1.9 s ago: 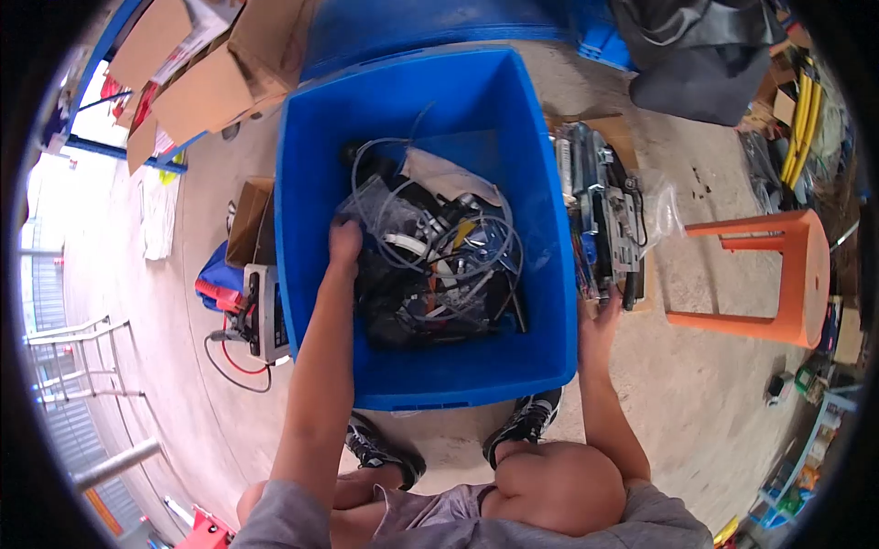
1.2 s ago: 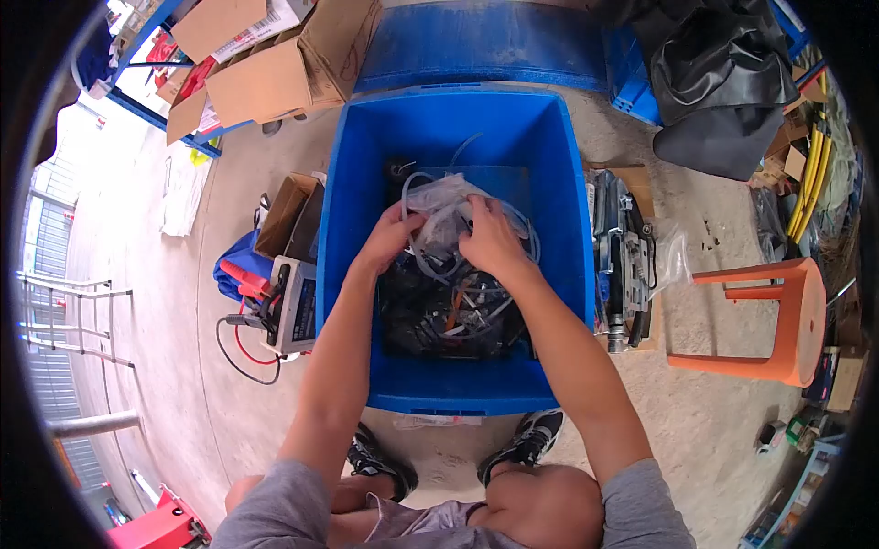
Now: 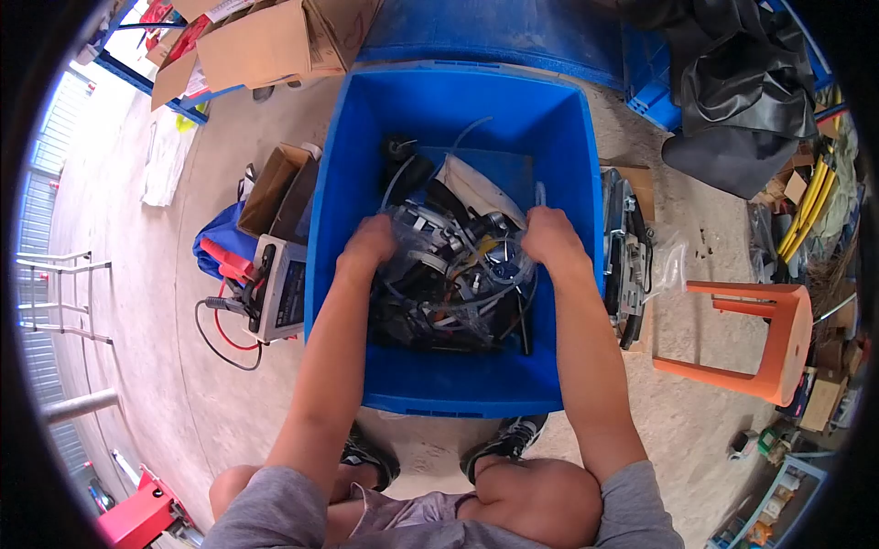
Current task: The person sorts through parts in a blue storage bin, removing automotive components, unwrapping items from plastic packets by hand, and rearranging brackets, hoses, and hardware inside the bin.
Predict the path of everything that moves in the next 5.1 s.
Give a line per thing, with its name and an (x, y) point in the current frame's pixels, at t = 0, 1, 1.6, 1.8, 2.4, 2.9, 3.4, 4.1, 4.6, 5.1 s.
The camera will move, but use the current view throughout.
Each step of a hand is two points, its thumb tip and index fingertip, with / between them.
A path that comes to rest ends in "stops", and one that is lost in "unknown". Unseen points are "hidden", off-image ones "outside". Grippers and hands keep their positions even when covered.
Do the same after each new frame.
clear plastic bag of hardware: (409, 236) (436, 160) (413, 176) (417, 173) (474, 201) (418, 183) (420, 172) (398, 152) (369, 139) (364, 137)
cream and black fabric piece: (481, 191) (481, 191) (481, 191) (481, 191) (481, 191) (481, 191) (481, 191) (481, 191) (450, 179) (454, 229)
clear flexible tubing: (529, 261) (526, 234) (525, 228) (473, 297) stops
small clear plastic packet: hidden hidden (475, 257) (460, 255) (488, 195) hidden hidden hidden hidden hidden
small clear plastic packet: hidden hidden hidden hidden hidden (475, 242) (486, 215) hidden hidden hidden
left hand: (386, 236)/(390, 215) (413, 172)/(424, 163) (398, 183)/(406, 174) (399, 182)/(408, 174) (455, 200)/(470, 191) (403, 188)/(409, 183) (401, 183)/(416, 176) (388, 157)/(393, 155) (358, 147)/(372, 142) (351, 142)/(363, 138)
right hand: (528, 233)/(527, 219) (497, 264)/(514, 239) (480, 246)/(489, 242) (458, 232)/(466, 234) (518, 178)/(513, 164) (483, 253)/(497, 213) (498, 239)/(494, 218) (478, 183)/(487, 173) (444, 213)/(473, 172) (462, 243)/(457, 206)

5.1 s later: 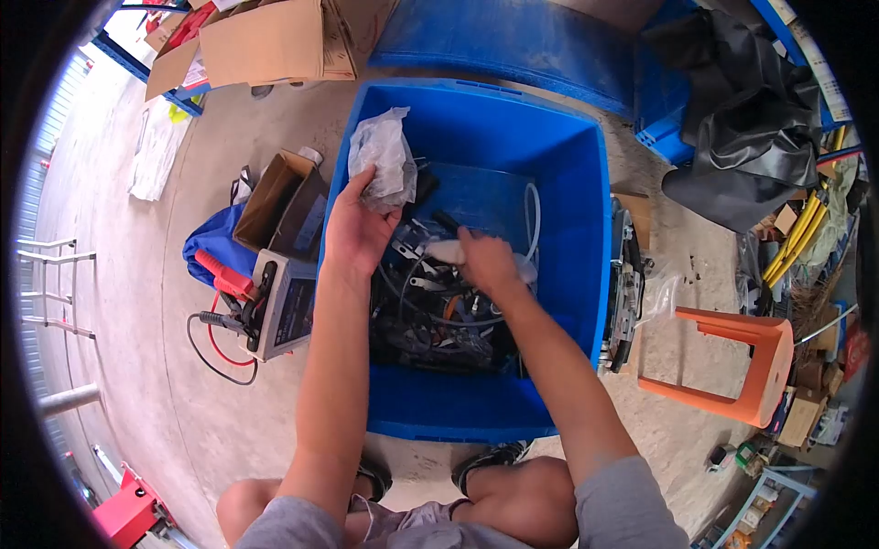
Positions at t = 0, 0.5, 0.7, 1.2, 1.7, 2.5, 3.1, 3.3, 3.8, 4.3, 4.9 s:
clear plastic bag of hardware: (382, 159) (383, 159) (377, 155) (363, 148) (352, 151) (324, 149) (336, 149) (337, 148) (422, 154) (459, 163) (459, 179)
cream and black fabric piece: (460, 254) (430, 342) (483, 366) stops
short black tube: (445, 221) (445, 221) (445, 221) (445, 221) (445, 221) (445, 221) (453, 197) (459, 178) (494, 188) (558, 195) (580, 183)
slotted metal bracket: (435, 250) (435, 250) (435, 250) (435, 250) (435, 250) (435, 250) (435, 250) (435, 250) (435, 250) (435, 250) (452, 257)
left hand: (370, 165)/(380, 160) (370, 166)/(380, 158) (358, 162)/(372, 153) (339, 161)/(358, 150) (319, 165)/(343, 147) (300, 171)/(320, 152) (307, 165)/(332, 146) (308, 164)/(333, 145) (406, 173)/(416, 162) (449, 178)/(450, 171) (423, 255)/(430, 233)
right hand: (467, 267)/(463, 230) (463, 369)/(463, 343) (438, 260)/(450, 237) (443, 305)/(451, 311) (422, 238)/(426, 217) (402, 321)/(416, 293) (462, 216)/(468, 201) (453, 191)/(459, 176) (481, 192)/(473, 183) (524, 180)/(524, 191) (550, 167)/(545, 185)

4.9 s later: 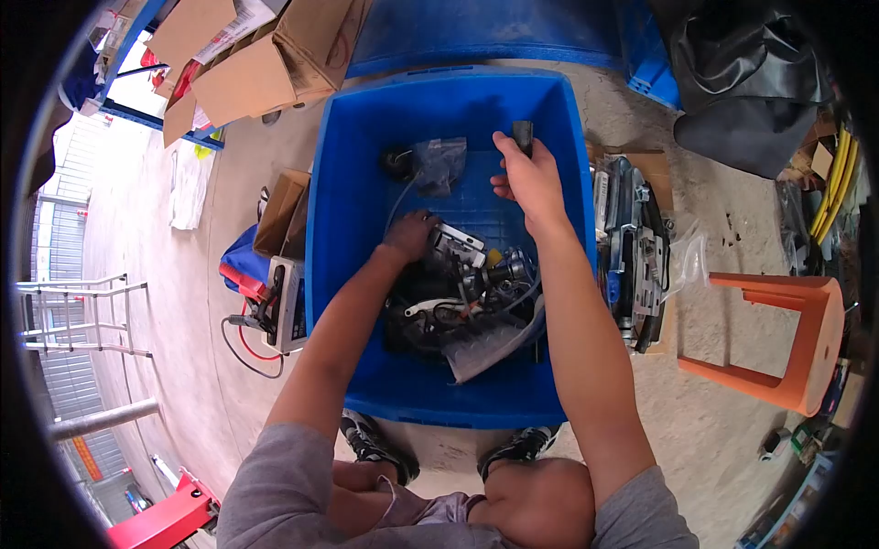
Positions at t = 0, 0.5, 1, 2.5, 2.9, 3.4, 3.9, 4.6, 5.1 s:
slotted metal bracket: (456, 243) (429, 249) (419, 218) (495, 168) stops
slotted metal bracket: (648, 272) (648, 272) (648, 272) (648, 272) (648, 272) (653, 262) (659, 259) (679, 238) (479, 173)
left hand: (427, 244)/(431, 222) (401, 241)/(403, 235) (390, 211)/(393, 202) (443, 264)/(435, 247) (494, 274)/(506, 247) (651, 367)/(665, 348) (643, 349)/(653, 338) (638, 311)/(635, 240) (435, 195)/(445, 161)
right hand: (497, 132)/(504, 152) (465, 325)/(472, 317) (438, 258)/(447, 250) (474, 205)/(483, 204) (549, 276)/(551, 262) (635, 282)/(642, 280) (646, 279)/(652, 279) (678, 297)/(676, 292) (456, 190)/(451, 189)

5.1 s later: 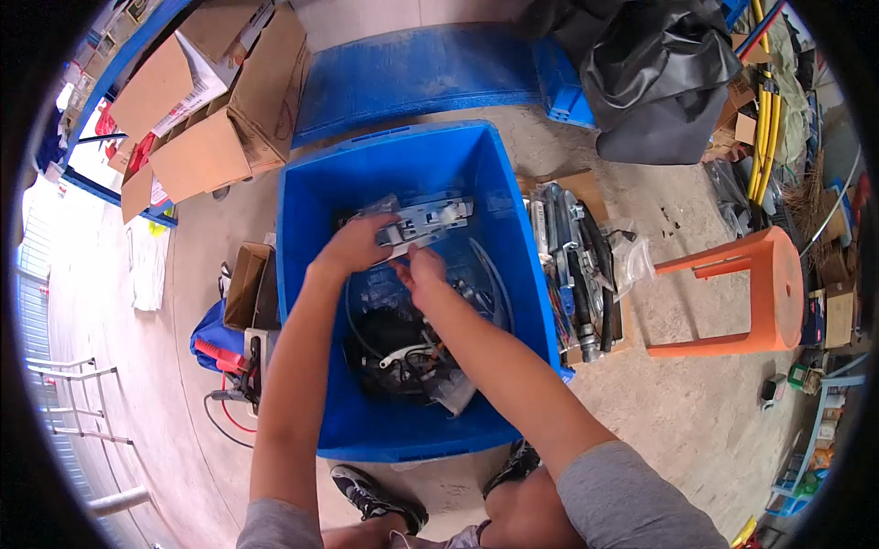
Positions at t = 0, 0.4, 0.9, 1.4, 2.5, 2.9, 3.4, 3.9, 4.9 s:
slotted metal bracket: (426, 224) (440, 214) (437, 218) (451, 211) (451, 211) (451, 211) hidden hidden hidden
silver metal bracket: (588, 268) (588, 268) (588, 268) (588, 268) (581, 247) (403, 211) (445, 212) (437, 211) (427, 218)
round black rubber part: (389, 329) (389, 329) (389, 329) (389, 329) (389, 329) (389, 329) (389, 329) (389, 329) (379, 293)
left hand: (390, 251)/(394, 218) (420, 300)/(410, 274) (422, 306)/(411, 283) (456, 313)/(445, 279) (549, 312)/(543, 251) (402, 237)/(390, 206) (425, 222)/(432, 204) (409, 225)/(415, 213) (350, 277)/(372, 262)
right hand: (408, 243)/(403, 243) (441, 224)/(444, 225) (434, 228)/(437, 230) (503, 192)/(485, 187) (578, 283)/(573, 275) (420, 263)/(429, 261) (423, 319)/(426, 304) (451, 316)/(451, 310) (390, 286)/(384, 262)

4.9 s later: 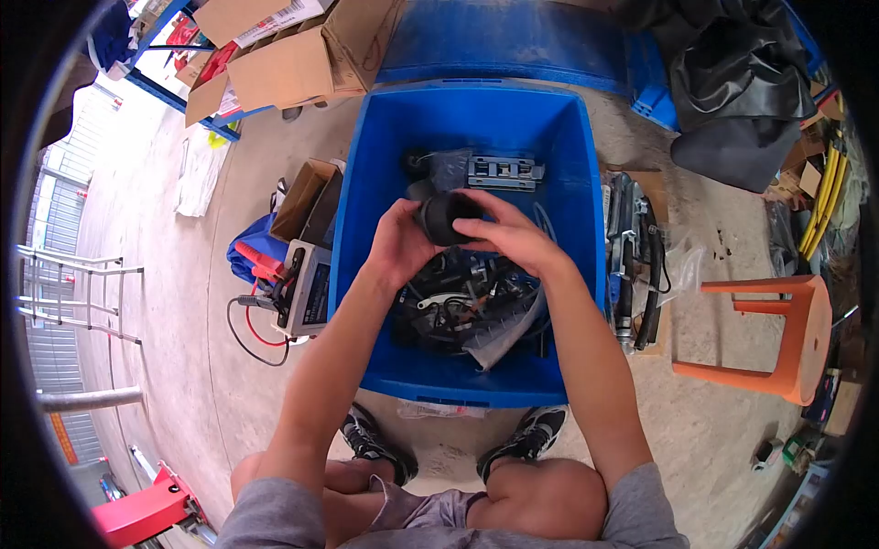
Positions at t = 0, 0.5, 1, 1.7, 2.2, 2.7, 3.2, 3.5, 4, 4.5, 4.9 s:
round black rubber part: (448, 218) (409, 176) (416, 176) (416, 193) stops
small clear parts packet: hidden hidden hidden (519, 199) (524, 159) (527, 180) (524, 177) (502, 194) (538, 184) (545, 187) (490, 220)
left hand: (419, 202)/(443, 193) (420, 185)/(395, 166) (428, 193)/(405, 169) (447, 212)/(447, 207) (416, 130)/(422, 125) (477, 240)/(478, 221) (485, 187)/(487, 187) (481, 176)/(493, 180) (456, 230)/(441, 214) (440, 299)/(430, 268) (418, 346)/(418, 324)
right hand: (458, 216)/(455, 195) (487, 209)/(490, 197) (489, 219)/(493, 214) (513, 197)/(516, 191) (544, 160)/(536, 154) (540, 164)/(528, 163) (502, 165)/(512, 183) (497, 175)/(509, 195) (534, 161)/(524, 175) (543, 160)/(539, 172) (488, 223)/(498, 224)

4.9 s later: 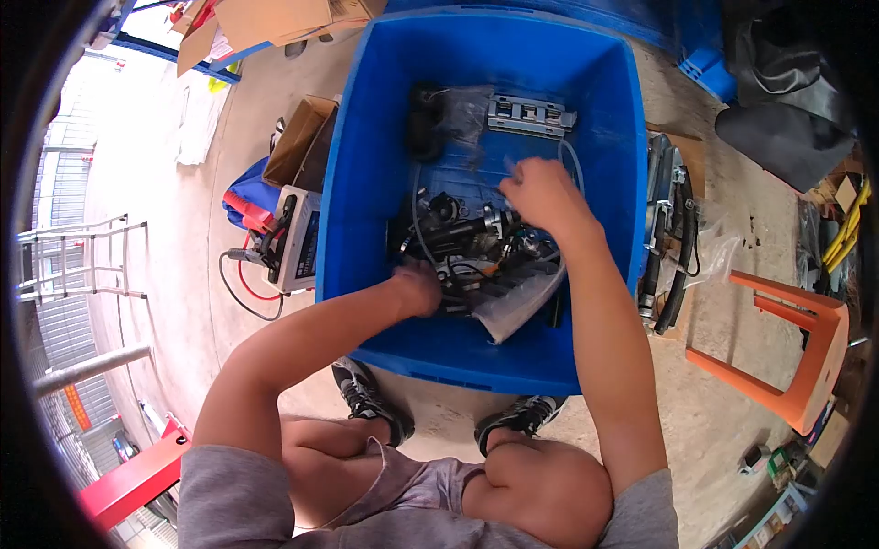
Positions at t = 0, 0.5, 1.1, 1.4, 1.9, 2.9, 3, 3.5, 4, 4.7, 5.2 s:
blue storage bin: (483, 200) (483, 200) (490, 172) (491, 118) (493, 104) stops
cream and black fabric piece: (518, 303) (518, 303) (518, 303) (518, 303) (518, 303) (518, 303) (537, 159) (497, 125) (424, 211) (177, 191) hidden
small clear parts packet: (511, 170) (450, 429) (462, 330) (466, 300) hidden hidden hidden hidden hidden hidden hidden
clear bags with red parts: hidden hidden (423, 373) (423, 373) (427, 361) (459, 314) (455, 310) (472, 317) stops
left hand: (421, 304)/(422, 279) (416, 311)/(424, 292) (425, 343)/(457, 326) (432, 269)/(455, 241) (429, 343)/(444, 316) (506, 268)/(495, 260) (521, 175)/(516, 142) (447, 112)/(450, 104) (370, 185)/(402, 175) (187, 204)/(194, 198) (231, 155)/(228, 143)
right hand: (509, 174)/(520, 175) (433, 445)/(433, 437) (441, 342)/(443, 339) (459, 320)/(461, 309) (471, 347)/(475, 316) (467, 310)/(480, 274) (466, 305)/(478, 276) (530, 298)/(532, 284) (419, 222)/(425, 186) (436, 204)/(437, 193) (443, 209)/(450, 209)

